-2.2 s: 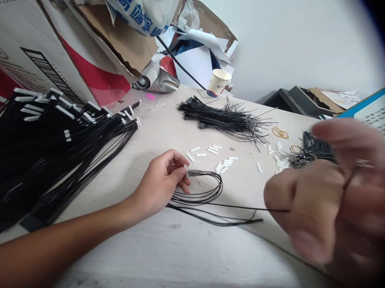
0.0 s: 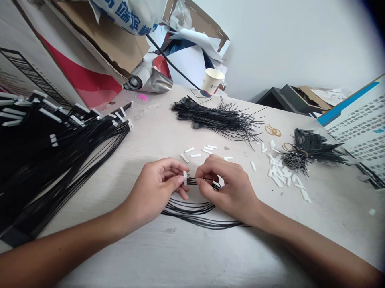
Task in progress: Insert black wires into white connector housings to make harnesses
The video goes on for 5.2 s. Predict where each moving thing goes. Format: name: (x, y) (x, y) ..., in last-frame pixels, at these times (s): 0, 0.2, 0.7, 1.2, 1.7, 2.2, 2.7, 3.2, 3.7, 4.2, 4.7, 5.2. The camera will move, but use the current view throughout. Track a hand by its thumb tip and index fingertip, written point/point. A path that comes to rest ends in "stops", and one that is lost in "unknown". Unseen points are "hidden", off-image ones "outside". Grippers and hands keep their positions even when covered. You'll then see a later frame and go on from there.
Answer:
black wire harness with white connector: (190, 204) (190, 204) (190, 205) (190, 204) (190, 205) (187, 202) (179, 201) (179, 200) (190, 201) stops
left hand: (187, 176)/(189, 173) (187, 176)/(189, 173) (187, 176)/(190, 174) (188, 177)/(190, 174) (189, 178)/(190, 177) (185, 171)/(185, 169) stops
right hand: (202, 178)/(200, 184) (202, 178)/(200, 184) (201, 178)/(200, 184) (202, 179)/(199, 185) (199, 180)/(197, 186) (201, 190)/(197, 196) (186, 209)/(188, 218) (188, 205)/(189, 213) (224, 218)/(216, 212) (230, 221)/(235, 235) (309, 251)/(298, 259) (206, 178)/(205, 179)

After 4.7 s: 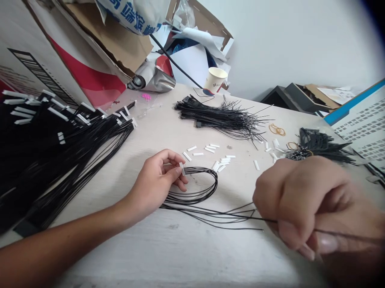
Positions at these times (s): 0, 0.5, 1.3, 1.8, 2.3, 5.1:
left hand: (185, 166)/(184, 164) (186, 167)/(186, 165) (189, 172)/(190, 170) (189, 173)/(190, 172) (190, 176)/(191, 174) (187, 167)/(186, 165)
right hand: (311, 244)/(300, 249) (209, 175)/(208, 176) (208, 173)/(203, 181) (204, 175)/(201, 182) (202, 175)/(199, 182) unknown

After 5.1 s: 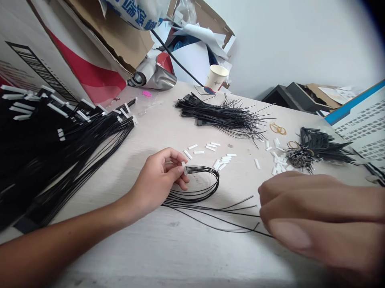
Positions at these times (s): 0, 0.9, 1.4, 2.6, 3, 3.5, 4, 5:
black wire harness with white connector: (192, 196) (192, 197) (194, 197) (195, 200) (195, 201) (189, 196) (182, 196) (195, 196)
left hand: (188, 165)/(187, 163) (187, 166)/(188, 163) (190, 170)/(193, 169) (192, 172)/(194, 171) (193, 175)/(195, 174) (188, 164)/(188, 162) (186, 163)/(185, 161) (189, 167)/(189, 164)

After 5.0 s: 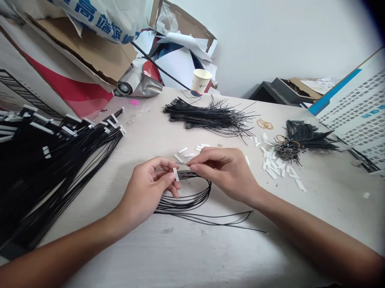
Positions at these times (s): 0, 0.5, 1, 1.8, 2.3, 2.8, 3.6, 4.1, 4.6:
black wire harness with white connector: (184, 202) (184, 202) (184, 202) (183, 203) (173, 201) (168, 201) (187, 197) (185, 200) (185, 202)
left hand: (178, 174)/(177, 170) (177, 174)/(179, 172) (178, 174)/(179, 172) (179, 173)/(179, 173) (175, 169)/(171, 166) (175, 170)/(172, 167) (176, 168)/(172, 164) (177, 174)/(178, 172) (179, 176)/(181, 175)
right hand: (192, 167)/(191, 170) (198, 170)/(195, 176) (199, 171)/(196, 176) (190, 173)/(189, 177) (185, 212)/(188, 219) (178, 209)/(180, 218) (217, 160)/(208, 156) (193, 170)/(189, 176) (192, 173)/(190, 180)

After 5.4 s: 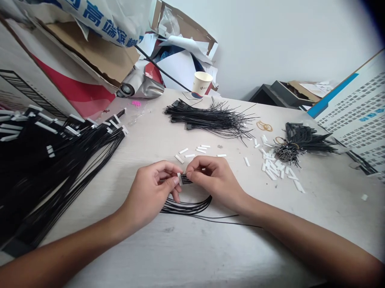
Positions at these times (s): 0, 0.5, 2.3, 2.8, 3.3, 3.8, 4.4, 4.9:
black wire harness with white connector: (186, 204) (180, 200) (181, 198) (184, 200) (188, 205) stops
left hand: (181, 177)/(184, 176) (178, 170)/(175, 167) (175, 169)/(174, 167) (177, 171)/(176, 169) (182, 177)/(183, 178) stops
right hand: (189, 174)/(190, 180) (196, 186)/(192, 191) (252, 232)/(258, 236) (202, 164)/(201, 166) (192, 174)/(187, 181) (191, 176)/(188, 182) (189, 176)/(190, 180) (188, 177)/(190, 180)

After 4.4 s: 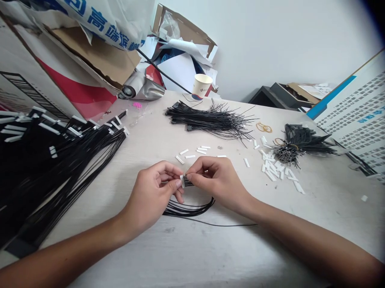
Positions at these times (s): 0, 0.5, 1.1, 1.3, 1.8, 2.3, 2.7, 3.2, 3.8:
black wire harness with white connector: (189, 206) (189, 208) (189, 210) (190, 211) (178, 201) (183, 201) (187, 204) (190, 206) (190, 209)
left hand: (183, 179)/(183, 178) (184, 180)/(184, 178) (185, 181)/(185, 180) (184, 181)/(184, 180) (177, 171)/(174, 167) (178, 172)/(177, 169) (181, 176)/(181, 174) (184, 180)/(185, 178) (184, 182)/(187, 181)
right hand: (189, 176)/(190, 181) (189, 178)/(190, 181) (186, 179)/(193, 183) (183, 179)/(189, 183) (193, 219)/(197, 228) (353, 223)/(315, 247) (195, 173)/(193, 172) (192, 179)/(193, 182) (191, 181)/(193, 186)

